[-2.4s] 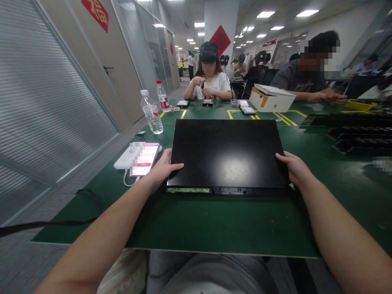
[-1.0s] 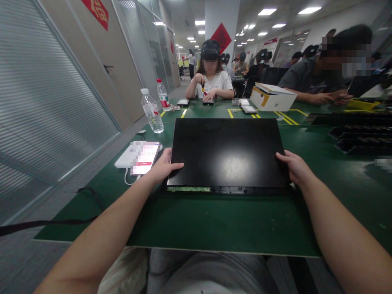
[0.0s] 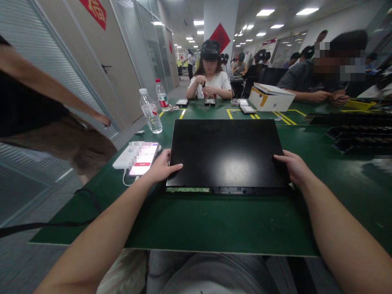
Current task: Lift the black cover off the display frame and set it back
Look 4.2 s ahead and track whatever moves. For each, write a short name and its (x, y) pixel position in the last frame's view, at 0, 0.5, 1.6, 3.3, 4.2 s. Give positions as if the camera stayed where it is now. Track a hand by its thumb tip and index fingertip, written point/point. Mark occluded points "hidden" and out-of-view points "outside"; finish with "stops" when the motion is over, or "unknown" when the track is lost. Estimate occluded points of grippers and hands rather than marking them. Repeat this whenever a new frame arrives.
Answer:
black rectangular cover panel: (226, 153) (226, 152) (223, 157) stops
right hand: (272, 157)/(272, 153) (275, 157)/(274, 149) (278, 156)/(281, 150) (276, 156)/(277, 154) (274, 158)/(275, 157)

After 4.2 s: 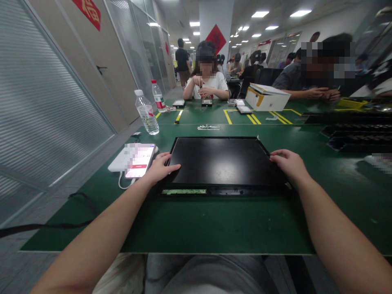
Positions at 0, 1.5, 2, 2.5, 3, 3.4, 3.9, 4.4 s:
left hand: (180, 165)/(175, 158) (180, 166)/(175, 159) (180, 167)/(175, 160) (180, 167)/(174, 159) (180, 168)/(175, 159) (182, 170)/(174, 161) (182, 171)/(175, 162) (183, 176)/(180, 163)

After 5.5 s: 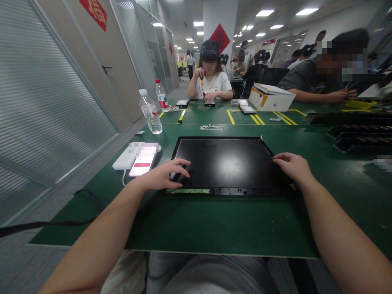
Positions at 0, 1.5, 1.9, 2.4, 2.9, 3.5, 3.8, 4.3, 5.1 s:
left hand: (181, 186)/(188, 180) (182, 186)/(189, 174) (183, 186)/(188, 166) (183, 186)/(187, 162) (183, 186)/(187, 166) (183, 186)/(187, 168) (179, 168)/(179, 162) (174, 165)/(177, 162) (169, 166)/(176, 160)
right hand: (274, 160)/(273, 160) (267, 170)/(266, 156) (269, 188)/(265, 156) (269, 187)/(264, 156) (268, 186)/(264, 156) (268, 185)/(264, 158) (269, 162)/(268, 158) (276, 164)/(271, 162) (280, 167)/(272, 161)

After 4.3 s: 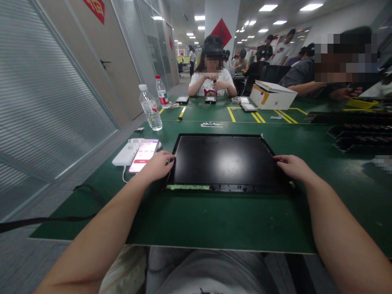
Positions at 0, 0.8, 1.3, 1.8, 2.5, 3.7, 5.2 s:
left hand: (174, 162)/(177, 159) (169, 163)/(176, 157) (170, 162)/(174, 154) (171, 161)/(176, 159) (175, 155)/(177, 149) (180, 159)/(179, 148) (182, 157)/(178, 147)

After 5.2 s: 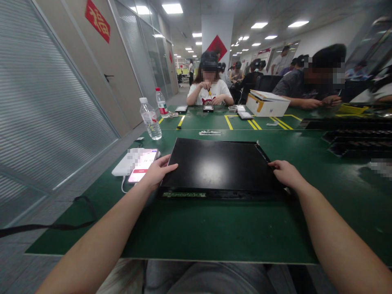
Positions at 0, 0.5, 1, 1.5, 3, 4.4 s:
black rectangular cover panel: (219, 165) (219, 165) (217, 163) (220, 158) hidden (303, 149)
left hand: (180, 166)/(177, 156) (180, 166)/(176, 156) (179, 164)/(176, 152) (177, 160)/(174, 147) (186, 177)/(187, 168) (185, 178)/(188, 171)
right hand: (276, 171)/(267, 165) (276, 171)/(267, 165) (274, 169)/(267, 162) (271, 163)/(270, 160) unknown

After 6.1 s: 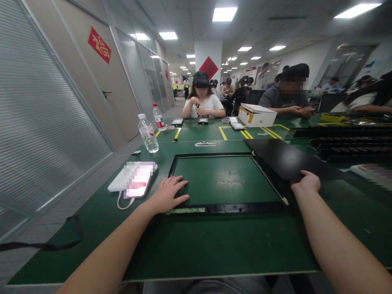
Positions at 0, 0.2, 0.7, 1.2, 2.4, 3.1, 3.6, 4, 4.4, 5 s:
black rectangular cover panel: hidden (286, 157) (259, 152) (236, 162) (209, 169) (207, 169) (213, 171) (214, 174) stops
left hand: (187, 197)/(188, 183) (186, 196)/(186, 183) (182, 181)/(182, 168) (165, 165)/(174, 167) (155, 165)/(160, 154) (160, 168)/(165, 156) (169, 173)/(172, 160) (171, 174)/(175, 163) (171, 174)/(175, 164) (173, 176)/(177, 167)

